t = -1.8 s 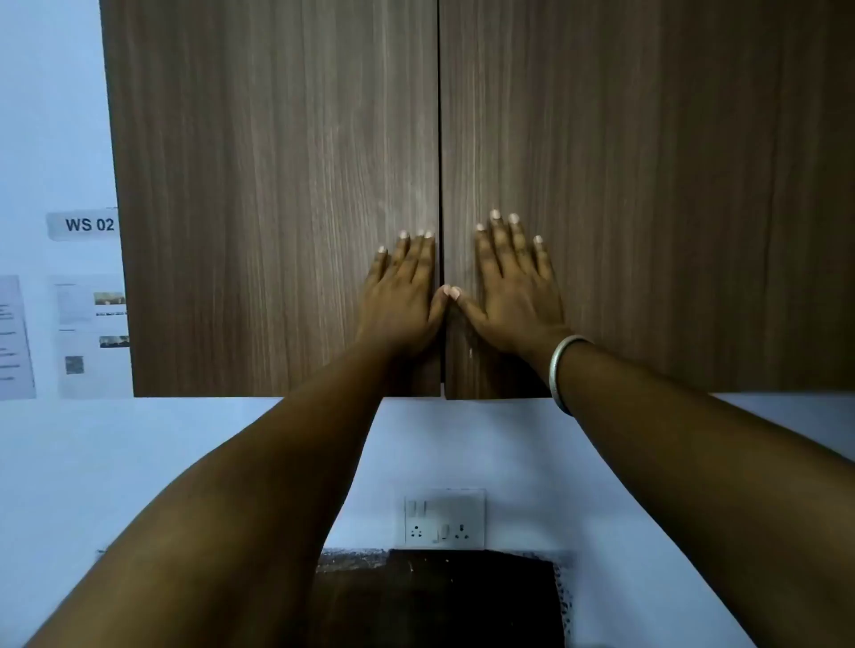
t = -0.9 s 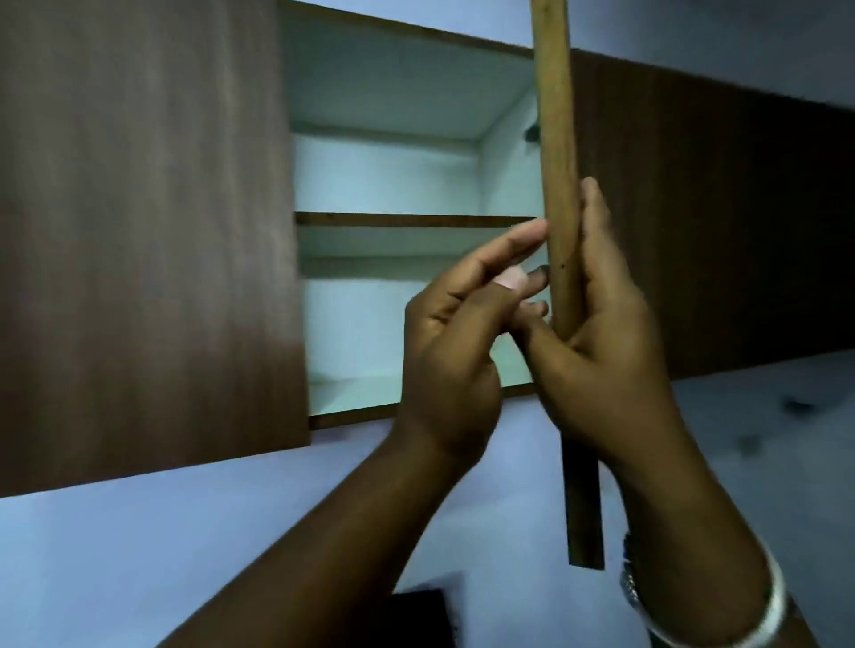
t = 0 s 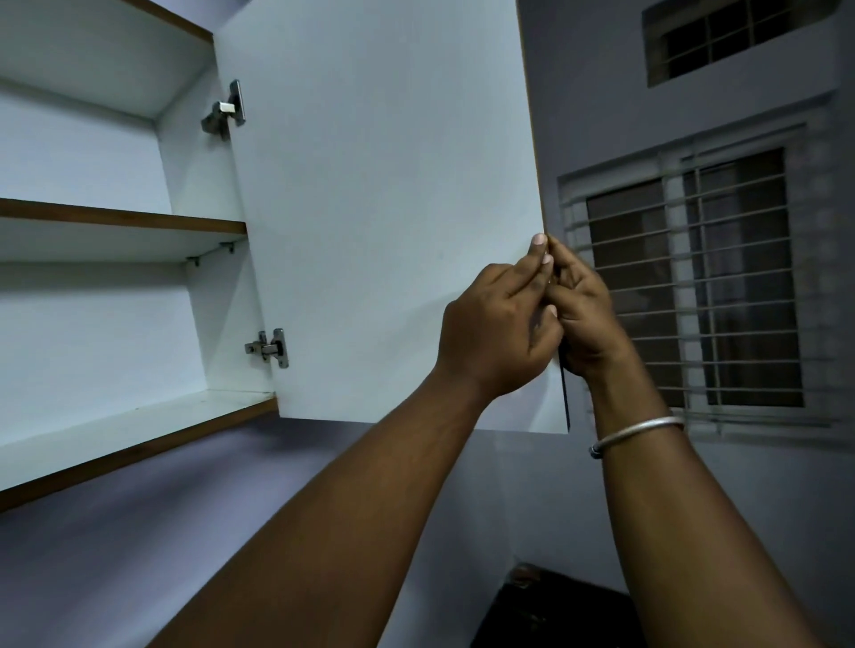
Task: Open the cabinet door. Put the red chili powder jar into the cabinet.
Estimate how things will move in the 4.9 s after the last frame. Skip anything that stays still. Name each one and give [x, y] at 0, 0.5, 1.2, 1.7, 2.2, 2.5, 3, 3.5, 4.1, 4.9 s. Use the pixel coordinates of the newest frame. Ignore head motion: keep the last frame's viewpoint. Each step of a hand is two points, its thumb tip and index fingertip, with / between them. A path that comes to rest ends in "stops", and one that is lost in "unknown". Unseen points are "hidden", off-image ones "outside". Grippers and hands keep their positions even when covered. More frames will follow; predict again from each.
left hand: [552, 311]/[548, 263] [349, 327]/[373, 253] outside unknown
right hand: [530, 286]/[527, 243] [349, 282]/[365, 221] outside unknown

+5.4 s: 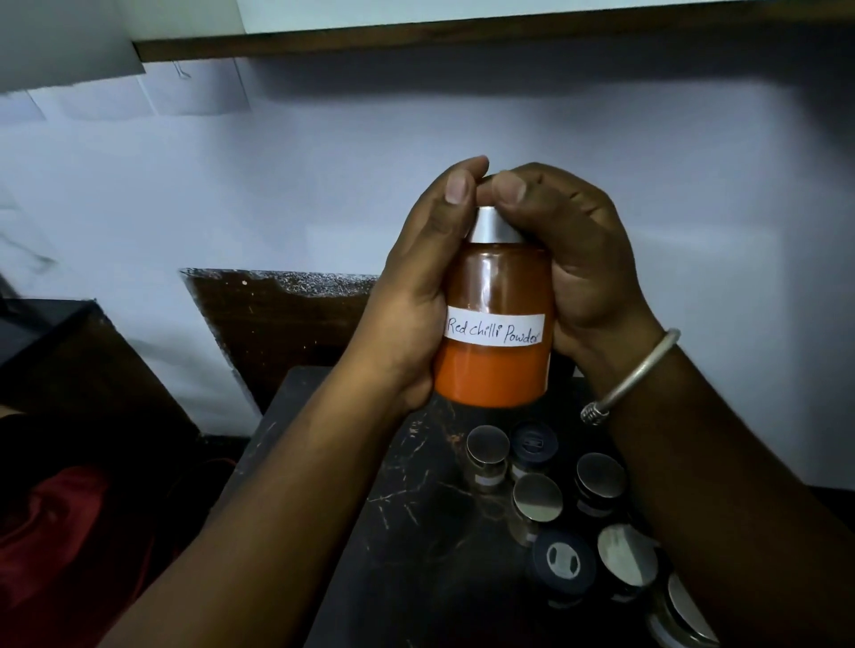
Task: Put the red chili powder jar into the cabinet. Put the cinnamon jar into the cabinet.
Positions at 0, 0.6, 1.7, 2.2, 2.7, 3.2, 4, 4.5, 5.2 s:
red chilli powder jar: [496, 307] [488, 300] outside outside outside stops
cinnamon jar with steel lid: [534, 508] [534, 508] [534, 508] [534, 508] [534, 508] [534, 508] [534, 508] [517, 505] [490, 384]
left hand: [458, 189]/[482, 181] [451, 185]/[488, 190] outside/[240, 32] [249, 7]/[245, 29] [252, 9]/[242, 30] [254, 11]/[259, 1] [501, 429]/[513, 421] [500, 490]/[514, 482] [467, 346]/[491, 304]
right hand: [494, 187]/[477, 205] [487, 176]/[471, 195] outside outside outside outside [481, 403]/[491, 414] [508, 490]/[516, 477] [531, 304]/[496, 303]

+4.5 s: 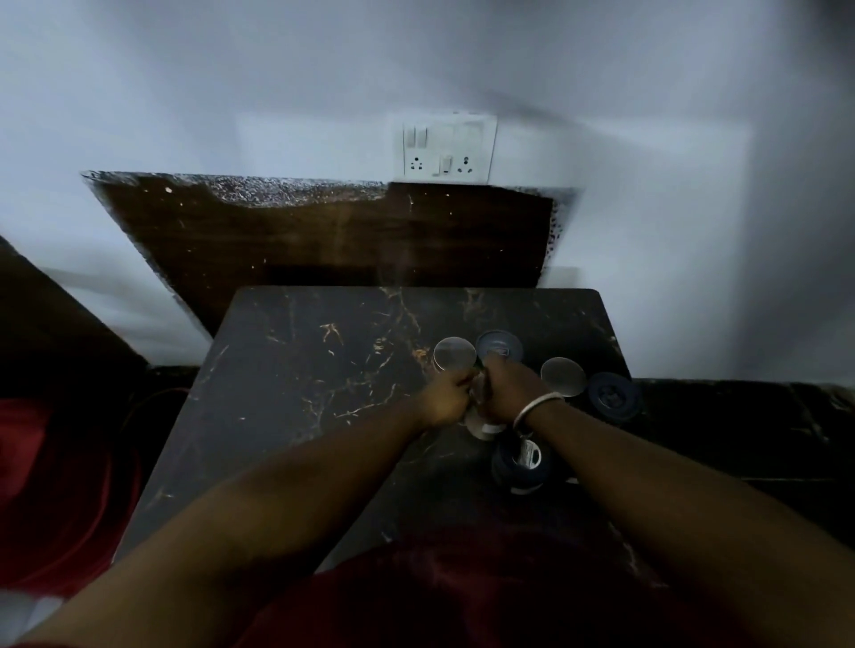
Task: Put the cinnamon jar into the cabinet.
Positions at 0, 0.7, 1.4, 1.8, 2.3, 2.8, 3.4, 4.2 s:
cinnamon jar with steel lid: [485, 408] [468, 266] [470, 242] [462, 240] [405, 23] hidden outside outside
left hand: [469, 395]/[482, 387] [438, 234]/[464, 188] [427, 201]/[469, 151] [427, 201]/[469, 151] [396, 96]/[445, 38] unknown
right hand: [475, 395]/[483, 383] [514, 181]/[471, 185] [535, 158]/[485, 162] [527, 160]/[476, 167] [511, 29]/[468, 19] unknown

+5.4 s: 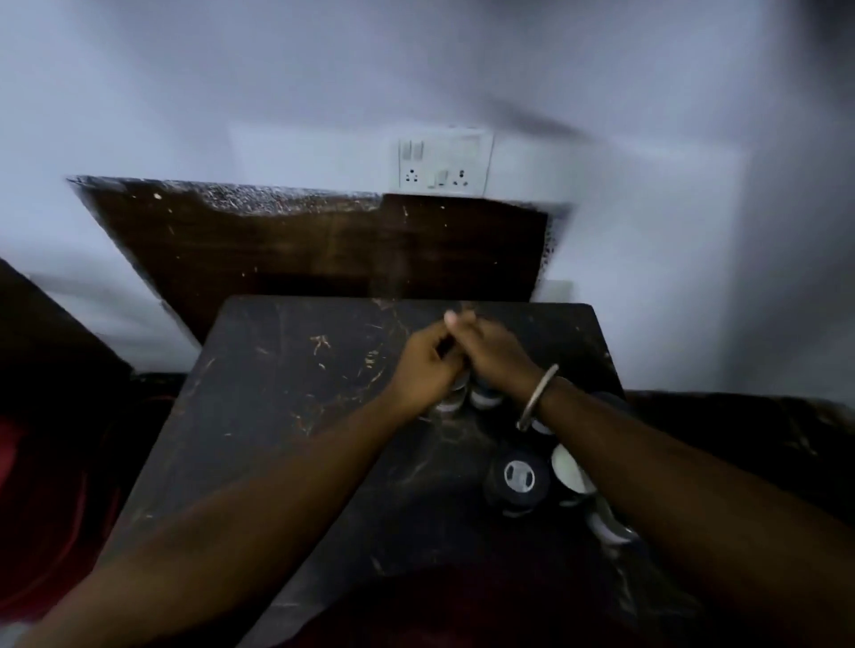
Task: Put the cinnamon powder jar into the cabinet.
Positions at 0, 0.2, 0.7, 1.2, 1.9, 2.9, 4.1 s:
cinnamon jar with steel lid: [452, 394] [451, 383] [453, 392] [446, 304] [438, 282] [430, 267] outside
left hand: [463, 353]/[472, 320] [455, 397]/[449, 364] [463, 397]/[458, 370] [450, 259]/[438, 245] [437, 207]/[434, 186] [429, 186]/[425, 162] outside
right hand: [444, 318]/[443, 346] [469, 384]/[465, 370] [460, 402]/[454, 366] [475, 266]/[470, 239] [491, 213]/[463, 182] [483, 196]/[457, 163] outside

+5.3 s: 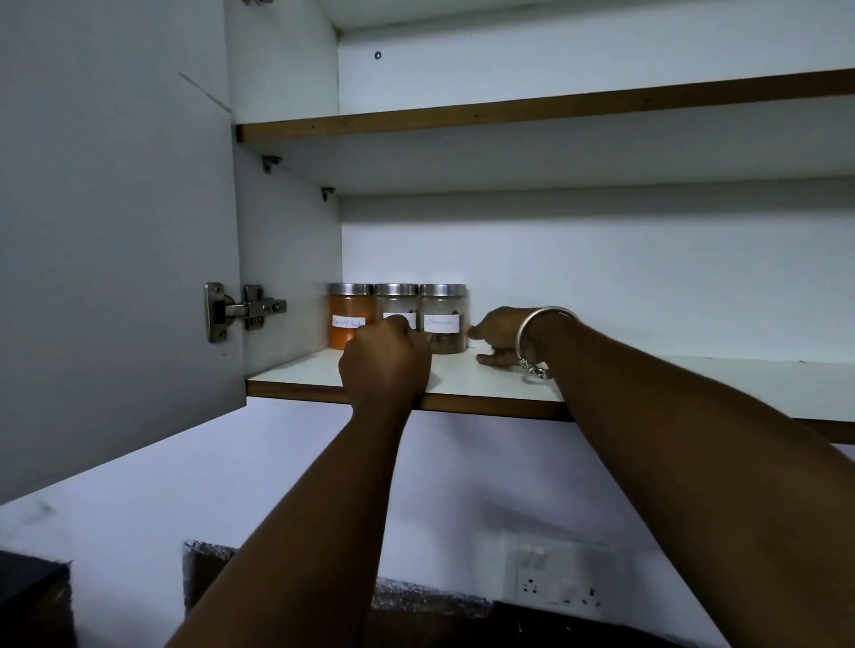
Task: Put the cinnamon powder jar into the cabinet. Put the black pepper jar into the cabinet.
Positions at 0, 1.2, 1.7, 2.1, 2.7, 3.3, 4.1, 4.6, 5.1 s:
black pepper jar with dark grey lid: hidden hidden hidden hidden hidden hidden [582, 345] [504, 325] [491, 323]
left hand: [399, 331]/[407, 343] outside outside outside outside outside [554, 281]/[553, 280] [464, 350]/[468, 358] [469, 343]/[465, 357]
right hand: [462, 333]/[475, 341] outside unknown

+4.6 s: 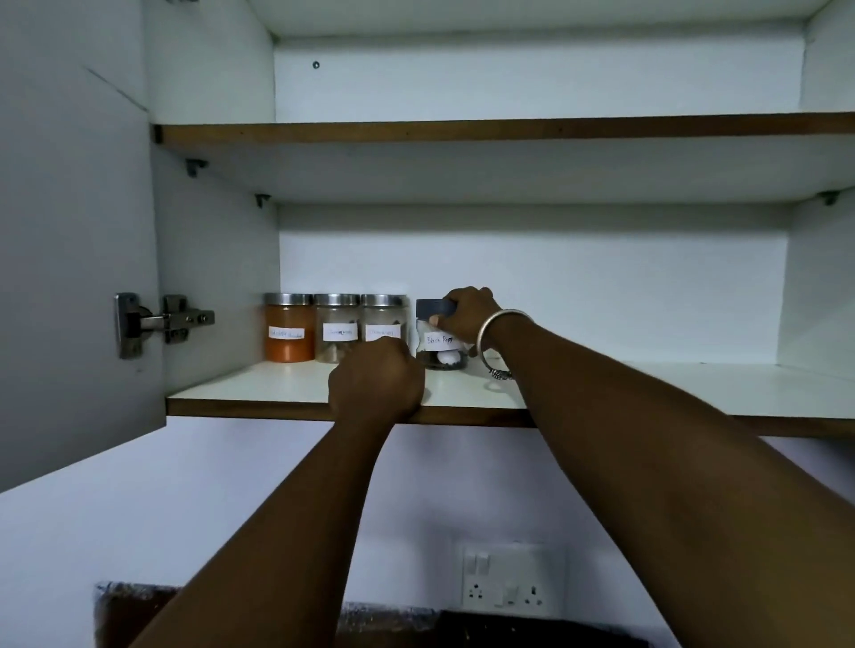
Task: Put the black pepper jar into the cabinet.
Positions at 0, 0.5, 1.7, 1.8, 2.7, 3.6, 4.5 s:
left hand: [402, 360]/[406, 367] [406, 352]/[404, 366] [500, 385]/[522, 386] [532, 426]/[553, 412] outside outside outside
right hand: [431, 316]/[443, 312] [431, 315]/[435, 306] [497, 410]/[477, 411] [537, 462]/[525, 470] outside outside outside

